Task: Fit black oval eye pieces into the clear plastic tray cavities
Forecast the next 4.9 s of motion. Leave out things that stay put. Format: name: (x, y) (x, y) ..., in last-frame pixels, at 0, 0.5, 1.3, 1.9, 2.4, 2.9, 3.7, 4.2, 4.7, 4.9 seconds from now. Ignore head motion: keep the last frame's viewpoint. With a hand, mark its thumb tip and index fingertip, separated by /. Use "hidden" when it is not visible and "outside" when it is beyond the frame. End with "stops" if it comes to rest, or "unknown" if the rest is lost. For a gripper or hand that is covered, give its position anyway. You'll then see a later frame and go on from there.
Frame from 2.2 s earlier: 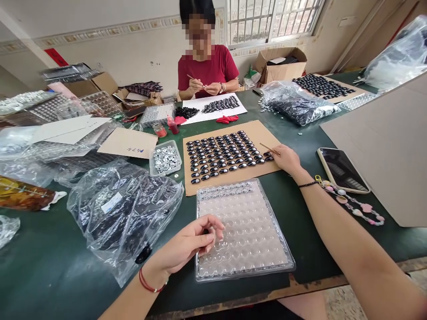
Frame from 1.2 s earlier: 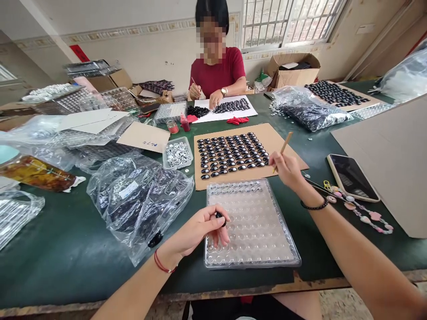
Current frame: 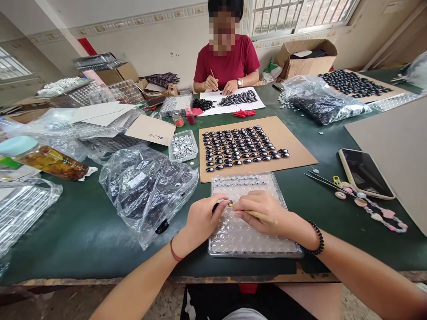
wooden picker stick with yellow tip: (254, 214) (258, 210) (257, 208) (264, 202) (273, 195) (271, 190) (268, 195) (256, 208) (253, 212) (254, 212)
black oval eye piece: (217, 205) (217, 210) (214, 206) (216, 208) (214, 205) (210, 196) (218, 201) (224, 204) stops
small silver rhinestone: (230, 204) (233, 209) (232, 204) (229, 201) (234, 199) (236, 197) (234, 197) (228, 203) stops
left hand: (226, 203)/(230, 202) (229, 206)/(229, 216) (227, 202)/(225, 212) (230, 206)/(231, 198) (228, 204)/(230, 200) (224, 196)/(225, 193) (229, 203)/(227, 203) (232, 210)/(233, 201) stops
right hand: (238, 214)/(235, 215) (237, 214)/(241, 212) (242, 209)/(242, 211) (245, 204)/(242, 206) (255, 198)/(251, 202) (256, 192)/(252, 197) (254, 197)/(248, 202) (242, 208)/(240, 212) (240, 213)/(237, 215) (239, 213)/(237, 215)

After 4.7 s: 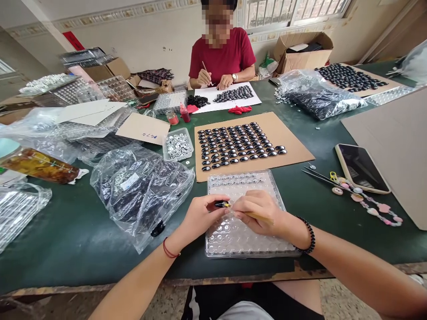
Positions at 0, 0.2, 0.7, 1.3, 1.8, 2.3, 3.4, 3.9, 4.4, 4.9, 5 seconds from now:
wooden picker stick with yellow tip: (250, 213) (251, 213) (250, 183) (232, 196) (231, 202) (233, 193) (309, 130) (279, 133) (296, 127) (278, 162) (275, 165)
black oval eye piece: (221, 204) (222, 204) (223, 211) (226, 210) (227, 212) (228, 203) (292, 133) (277, 141) stops
black oval eye piece: hidden hidden hidden hidden hidden (158, 217) (211, 196) (218, 183) (220, 194) (227, 194) (225, 193)
left hand: (228, 210)/(229, 201) (228, 210)/(230, 201) (233, 213)/(233, 210) (227, 212)/(231, 205) (197, 223)/(197, 215) (162, 223)/(157, 216) (220, 177)/(224, 179) (220, 175)/(226, 185) (224, 180)/(227, 184) (229, 184)/(233, 187) (230, 184)/(232, 187)
right hand: (237, 214)/(234, 216) (236, 214)/(234, 216) (242, 184)/(245, 199) (232, 208)/(227, 207) (232, 213)/(228, 212) (232, 208)/(229, 205) (291, 135)/(288, 133) (279, 139)/(277, 141) (289, 131)/(280, 139) (268, 163)/(266, 172) (265, 166)/(264, 175)

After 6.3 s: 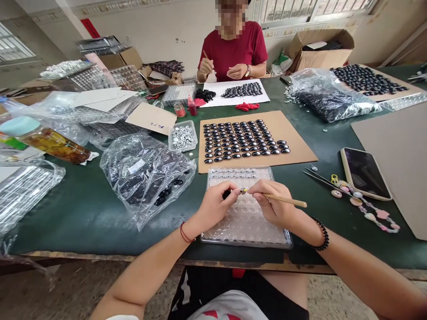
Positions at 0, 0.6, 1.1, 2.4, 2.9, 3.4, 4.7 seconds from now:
wooden picker stick with yellow tip: (275, 197) (283, 184) (284, 176) (271, 206) (273, 207) (266, 209) (244, 181)
black oval eye piece: (227, 193) (227, 193) (197, 157) (236, 194) stops
left hand: (239, 189)/(238, 197) (243, 191)/(246, 188) (198, 149)/(204, 152) (245, 202)/(248, 193) (245, 203)/(248, 193) (244, 201)/(247, 193) (245, 196)/(250, 192)
right hand: (256, 194)/(251, 198) (270, 183)/(258, 188) (270, 175)/(260, 181) (252, 202)/(247, 204) (252, 201)/(247, 205) (249, 203)/(243, 205) (242, 193)/(242, 189)

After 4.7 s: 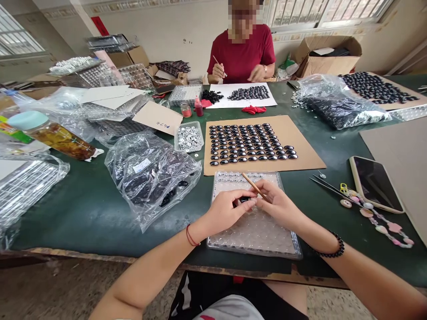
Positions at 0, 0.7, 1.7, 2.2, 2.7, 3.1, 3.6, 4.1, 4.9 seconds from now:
wooden picker stick with yellow tip: (254, 186) (255, 187) (299, 155) (290, 124) (284, 136) (298, 129) (286, 164) (279, 179) (276, 204)
black oval eye piece: (244, 199) (252, 202) (281, 157) (285, 133) (284, 144) stops
black oval eye piece: hidden hidden (222, 205) (236, 200) (233, 195) (236, 195) (237, 200) (237, 209) (238, 202)
black oval eye piece: hidden hidden hidden (225, 216) (225, 209) (227, 208) (232, 209) hidden hidden
small silver rhinestone: hidden hidden hidden hidden hidden hidden hidden (263, 177) (253, 197)
left hand: (255, 201)/(259, 197) (253, 200)/(260, 199) (234, 192)/(232, 184) (236, 190)/(243, 188) (234, 187)/(241, 189) (238, 187)/(244, 192) (247, 191)/(249, 194) (250, 193)/(252, 200) (253, 201)/(257, 197)
right hand: (252, 198)/(251, 194) (252, 200)/(251, 195) (287, 161)/(287, 158) (287, 132)/(289, 132) (285, 141)/(283, 142) (292, 137)/(285, 141) (278, 171)/(272, 178) (270, 177)/(266, 180) (261, 201)/(256, 202)

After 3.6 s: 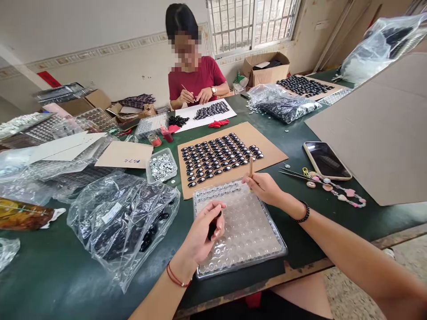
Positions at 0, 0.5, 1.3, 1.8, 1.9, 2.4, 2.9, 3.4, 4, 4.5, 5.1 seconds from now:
wooden picker stick with yellow tip: (251, 169) (250, 185) (250, 210) (247, 214) (248, 216) (249, 218) (252, 214) (257, 207) (265, 192) (263, 202) (257, 220)
black oval eye piece: (215, 220) (216, 229) (216, 221) (212, 216) (212, 216) (212, 216) (207, 215) (210, 218) (215, 218) (219, 217) (226, 216)
small silver rhinestone: hidden (236, 187) (230, 211) (223, 210) (224, 211) (223, 210) (219, 207) (223, 212) (231, 202) (228, 208) (228, 216)
left hand: (222, 207)/(225, 209) (225, 208)/(229, 214) (228, 216)/(233, 209) (221, 209)/(228, 210) (222, 210)/(228, 212) (221, 208)/(224, 212) (218, 207)/(218, 213) (225, 211)/(228, 205) (187, 188)/(193, 187) (230, 215)/(230, 218) (235, 220)/(235, 211)
right hand: (246, 178)/(245, 185) (242, 186)/(240, 188) (237, 213)/(234, 214) (236, 216)/(232, 217) (237, 217)/(232, 218) (237, 218)/(232, 219) (240, 214)/(233, 214) (245, 207)/(237, 210) (258, 192)/(247, 198) (251, 204)/(242, 208) (242, 221)/(238, 226)

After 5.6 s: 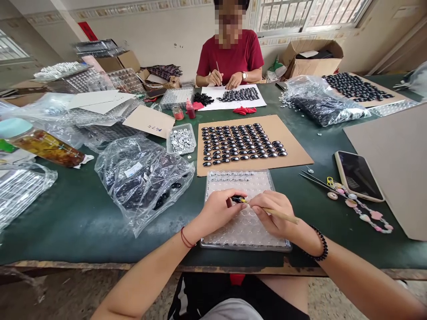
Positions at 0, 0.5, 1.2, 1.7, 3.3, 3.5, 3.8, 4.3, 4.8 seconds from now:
wooden picker stick with yellow tip: (270, 212) (270, 187) (265, 179) (249, 187) (284, 123) (285, 114) (265, 144) (268, 158) (252, 186)
black oval eye piece: (238, 199) (235, 197) (227, 189) (239, 200) (274, 137) hidden hidden hidden hidden
left hand: (244, 205)/(247, 197) (242, 195)/(247, 197) (232, 188)/(235, 187) (246, 205)/(245, 192) unknown
right hand: (254, 208)/(249, 211) (261, 188)/(253, 198) (261, 181)/(266, 200) (245, 200)/(241, 200) (283, 126)/(278, 130) (282, 117)/(271, 124) (262, 141)/(250, 154) (256, 160)/(256, 168) (240, 187)/(240, 193)

